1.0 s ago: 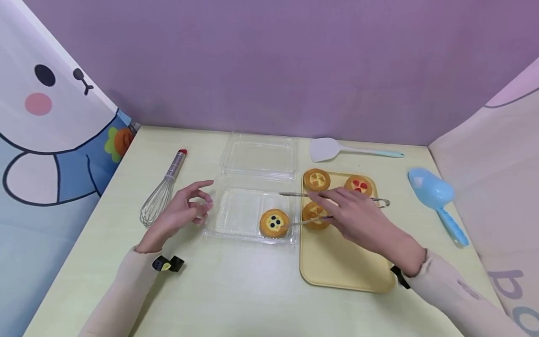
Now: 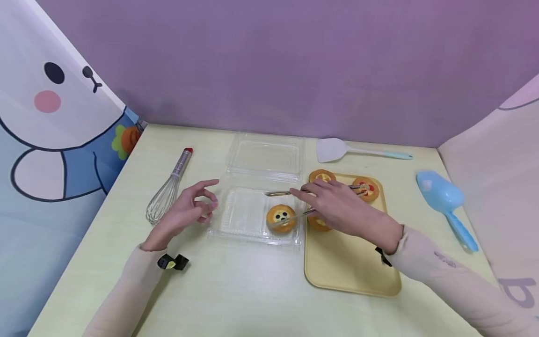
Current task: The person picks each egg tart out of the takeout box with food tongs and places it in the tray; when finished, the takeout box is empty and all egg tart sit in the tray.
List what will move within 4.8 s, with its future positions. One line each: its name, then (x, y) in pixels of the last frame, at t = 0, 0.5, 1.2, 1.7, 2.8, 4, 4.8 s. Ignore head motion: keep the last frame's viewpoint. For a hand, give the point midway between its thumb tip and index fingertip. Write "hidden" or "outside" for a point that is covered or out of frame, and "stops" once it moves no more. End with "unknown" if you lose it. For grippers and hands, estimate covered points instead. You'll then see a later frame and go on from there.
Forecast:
metal food tongs: (312, 199) (311, 204) (304, 199) (301, 199) (302, 201) (384, 199) (416, 230)
egg tart with blueberries: (281, 219) (281, 220) (268, 209) (267, 210) (266, 210) (338, 193) (370, 218)
right hand: (299, 204) (300, 207) (290, 203) (285, 202) (286, 203) (367, 199) (398, 227)

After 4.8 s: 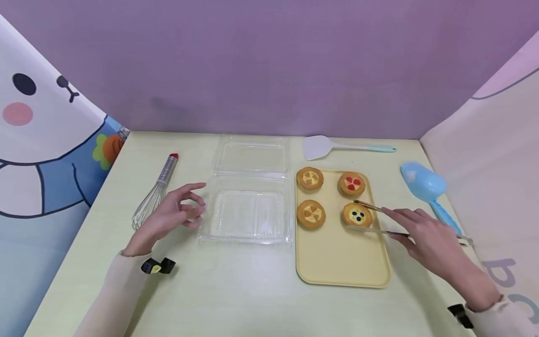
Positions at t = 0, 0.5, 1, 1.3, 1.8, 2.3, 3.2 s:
right hand: (385, 223) (384, 225) (384, 226) (387, 226) (390, 226) (400, 218) (406, 213)

